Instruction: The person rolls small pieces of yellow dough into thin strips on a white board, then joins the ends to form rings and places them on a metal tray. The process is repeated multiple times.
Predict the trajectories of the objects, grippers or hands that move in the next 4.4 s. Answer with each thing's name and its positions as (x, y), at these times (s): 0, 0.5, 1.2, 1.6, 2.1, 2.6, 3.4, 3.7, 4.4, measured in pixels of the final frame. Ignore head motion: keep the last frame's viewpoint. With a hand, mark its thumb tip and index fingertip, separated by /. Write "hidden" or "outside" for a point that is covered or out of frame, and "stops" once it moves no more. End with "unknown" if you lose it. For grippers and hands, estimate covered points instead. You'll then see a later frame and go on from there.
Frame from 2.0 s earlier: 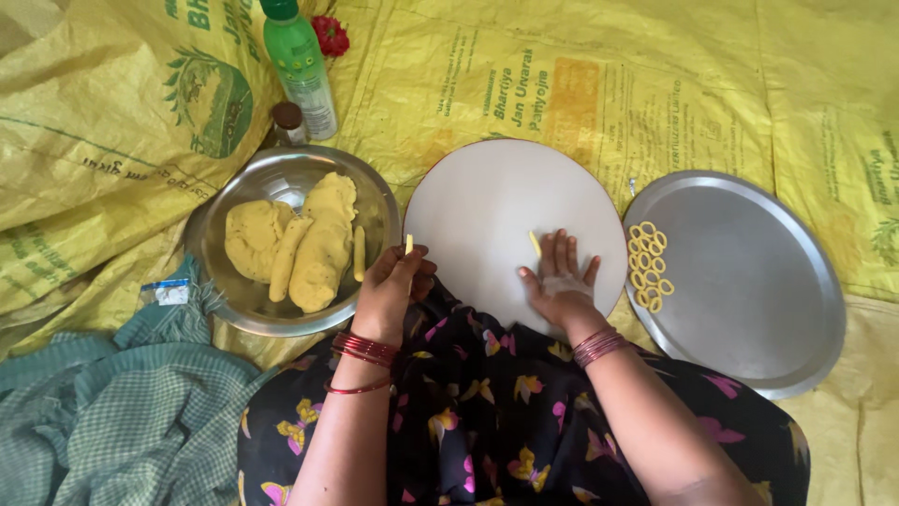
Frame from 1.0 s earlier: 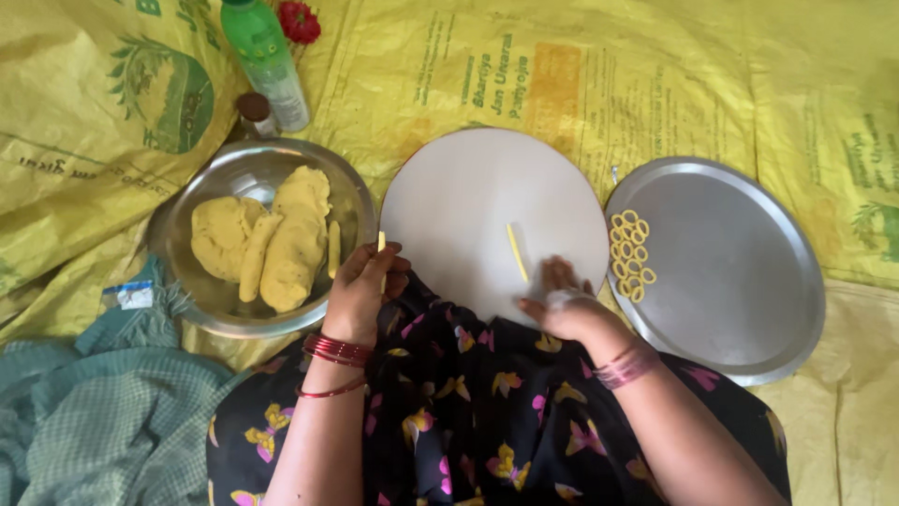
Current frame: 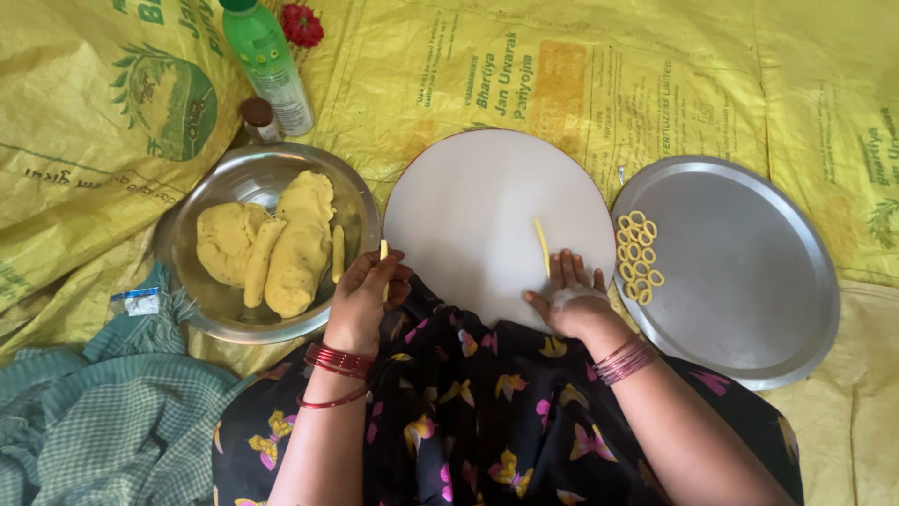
thin yellow dough strip: (542, 246) (556, 242) (526, 254) (533, 251) (547, 249) (548, 245) (548, 239) (503, 249) hidden
right hand: (521, 288)/(554, 250) (540, 279)/(570, 247) (542, 265)/(547, 264) (520, 267)/(546, 237) (528, 254)/(564, 225) (497, 269)/(525, 238) (528, 247)/(560, 218) (469, 295)/(484, 247) (482, 278)/(499, 238)

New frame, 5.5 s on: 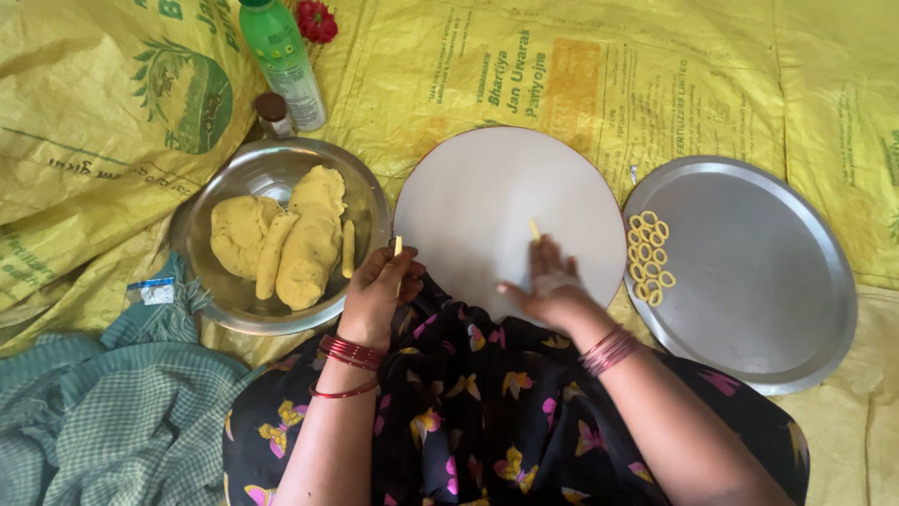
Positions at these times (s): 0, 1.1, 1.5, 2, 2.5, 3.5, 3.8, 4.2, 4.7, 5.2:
thin yellow dough strip: (535, 232) (559, 234) (517, 251) (484, 253) (507, 239) (530, 251) (486, 248) (518, 241) hidden hidden
short yellow dough stick: (398, 250) (397, 250) (397, 249) (396, 250) (404, 250) (459, 316) (438, 303) (443, 305) (446, 305) (455, 297)
left hand: (403, 255)/(414, 257) (401, 255)/(414, 256) (401, 254)/(413, 256) (402, 254)/(414, 254) (407, 257)/(418, 257) (456, 307)/(472, 296) (422, 290)/(450, 283) (431, 288)/(461, 289) (438, 288)/(465, 291) (451, 287)/(474, 290)
right hand: (500, 282)/(535, 241) (535, 253)/(579, 229) (503, 275)/(533, 243) (460, 304)/(482, 257) (483, 287)/(506, 241) (515, 270)/(544, 235) (466, 305)/(483, 256) (510, 254)/(546, 215) (484, 272)/(499, 226) (469, 296)/(481, 241)

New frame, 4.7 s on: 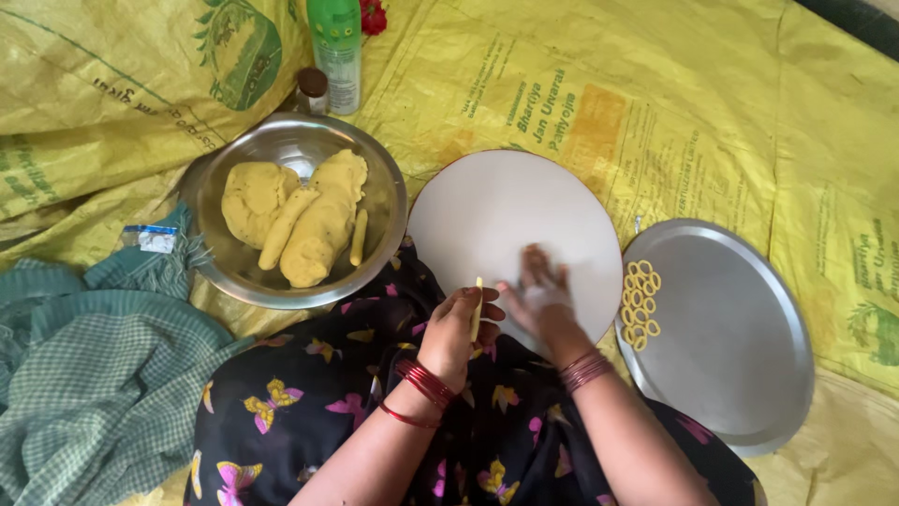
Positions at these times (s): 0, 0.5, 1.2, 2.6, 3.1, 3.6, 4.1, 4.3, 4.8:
thin yellow dough strip: hidden hidden (514, 259) hidden hidden hidden (546, 254) (548, 262) (554, 282)
short yellow dough stick: (476, 308) (480, 302) (480, 296) (499, 315) (494, 318) (494, 312) (494, 312) stops
left hand: (473, 289)/(497, 298) (480, 292)/(498, 299) (476, 295)/(495, 301) (496, 303)/(514, 313) (494, 302)/(510, 311) stops
right hand: (503, 285)/(524, 245) (486, 305)/(506, 255) (486, 312)/(511, 268) (494, 299)/(521, 255) (493, 294)/(519, 253) (503, 285)/(530, 247) (518, 278)/(553, 242) (480, 316)/(496, 257) (596, 245)/(601, 248)

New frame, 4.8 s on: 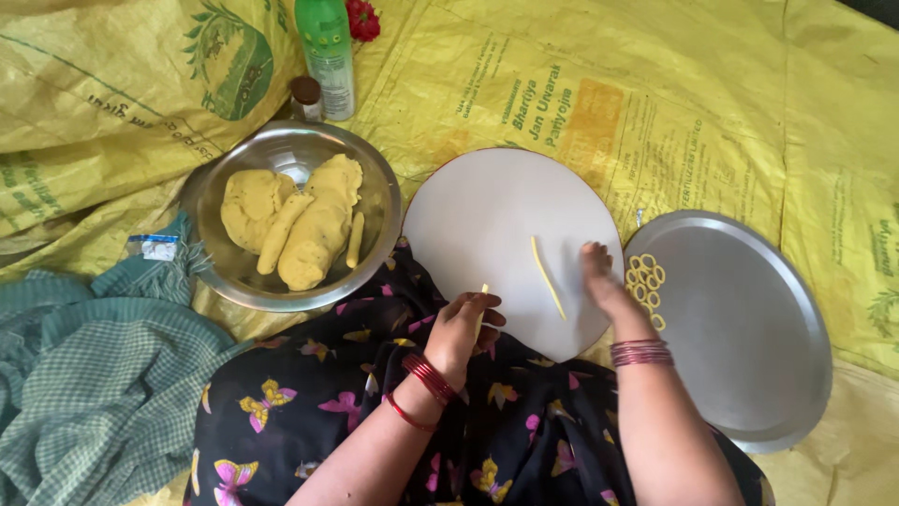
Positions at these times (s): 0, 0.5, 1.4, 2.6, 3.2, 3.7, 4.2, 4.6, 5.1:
thin yellow dough strip: (546, 278) (510, 244) (538, 262) (533, 257) (527, 249) (516, 254) (517, 276) (520, 257) (509, 282)
right hand: (586, 240)/(594, 243) (490, 278)/(520, 247) (528, 293)/(570, 275) (503, 307)/(542, 269) (499, 279)/(543, 248) (488, 314)/(519, 260) (471, 333)/(506, 287) (506, 302)/(549, 274) (466, 361)/(474, 330)

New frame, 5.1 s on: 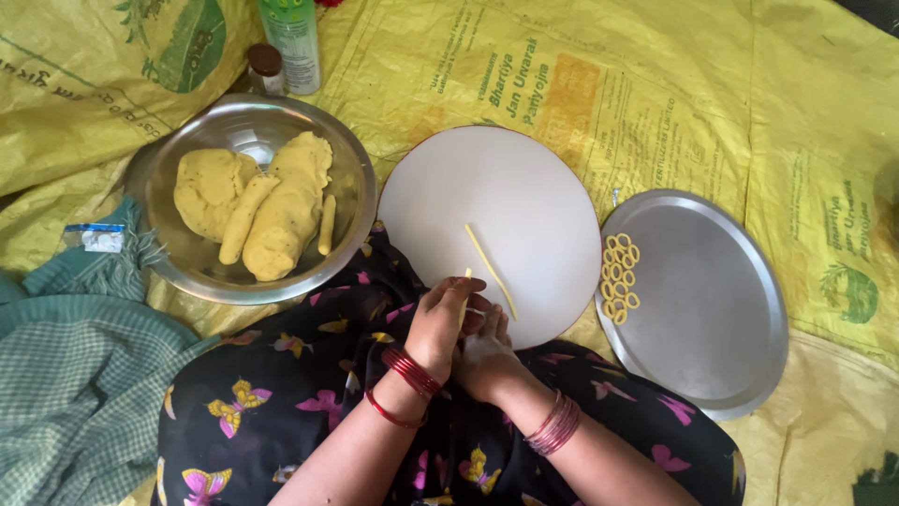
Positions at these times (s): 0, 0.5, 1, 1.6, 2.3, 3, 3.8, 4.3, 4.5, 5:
thin yellow dough strip: (492, 271) (497, 260) (487, 255) (510, 312) (495, 302) (489, 285) (500, 287) (504, 295) (502, 300) (509, 300)
short yellow dough stick: (466, 290) (466, 292) (452, 291) (455, 299) (459, 304) (447, 302) (470, 317) (458, 303) stops
left hand: (464, 280)/(484, 289) (464, 281)/(484, 289) (472, 284)/(480, 308) (476, 293)/(489, 299) (486, 300)/(495, 303) (487, 301)/(494, 289) (496, 313)/(497, 293) (491, 302)/(499, 302) (490, 298)/(496, 306) (498, 309)/(506, 306)
right hand: (449, 353)/(456, 321) (474, 315)/(494, 279) (502, 275)/(512, 269) (507, 295)/(500, 301) (504, 270)/(483, 281) (504, 296)/(494, 291) (524, 293)/(505, 281) (524, 289)/(510, 268) (513, 304)/(494, 283) (524, 294)/(512, 283)

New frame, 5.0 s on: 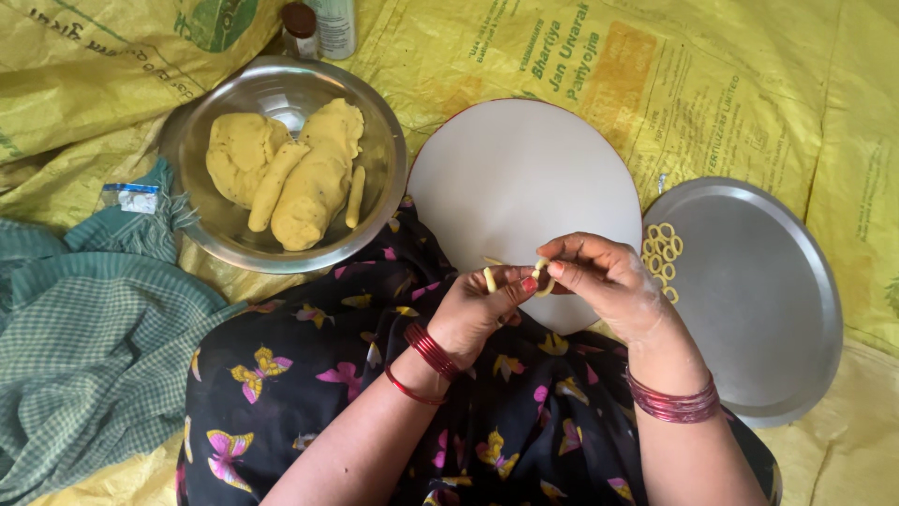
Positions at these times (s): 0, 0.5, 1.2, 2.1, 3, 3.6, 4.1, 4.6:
thin yellow dough strip: (542, 275) (541, 283) (542, 287) (538, 294) (541, 291) (545, 289) (537, 289) (536, 290)
left hand: (530, 284)/(539, 281) (532, 290)/(540, 289) (536, 292)/(539, 289) (527, 276)/(536, 292) (526, 273)/(537, 292) (525, 271)/(532, 295) (527, 274)/(539, 289) (521, 264)/(532, 292)
right hand: (558, 270)/(546, 259) (554, 281)/(538, 274) (564, 296)/(541, 257) (555, 289)/(535, 244) (558, 294)/(539, 234) (559, 291)/(541, 228) (556, 289)/(536, 232) (551, 298)/(530, 238)

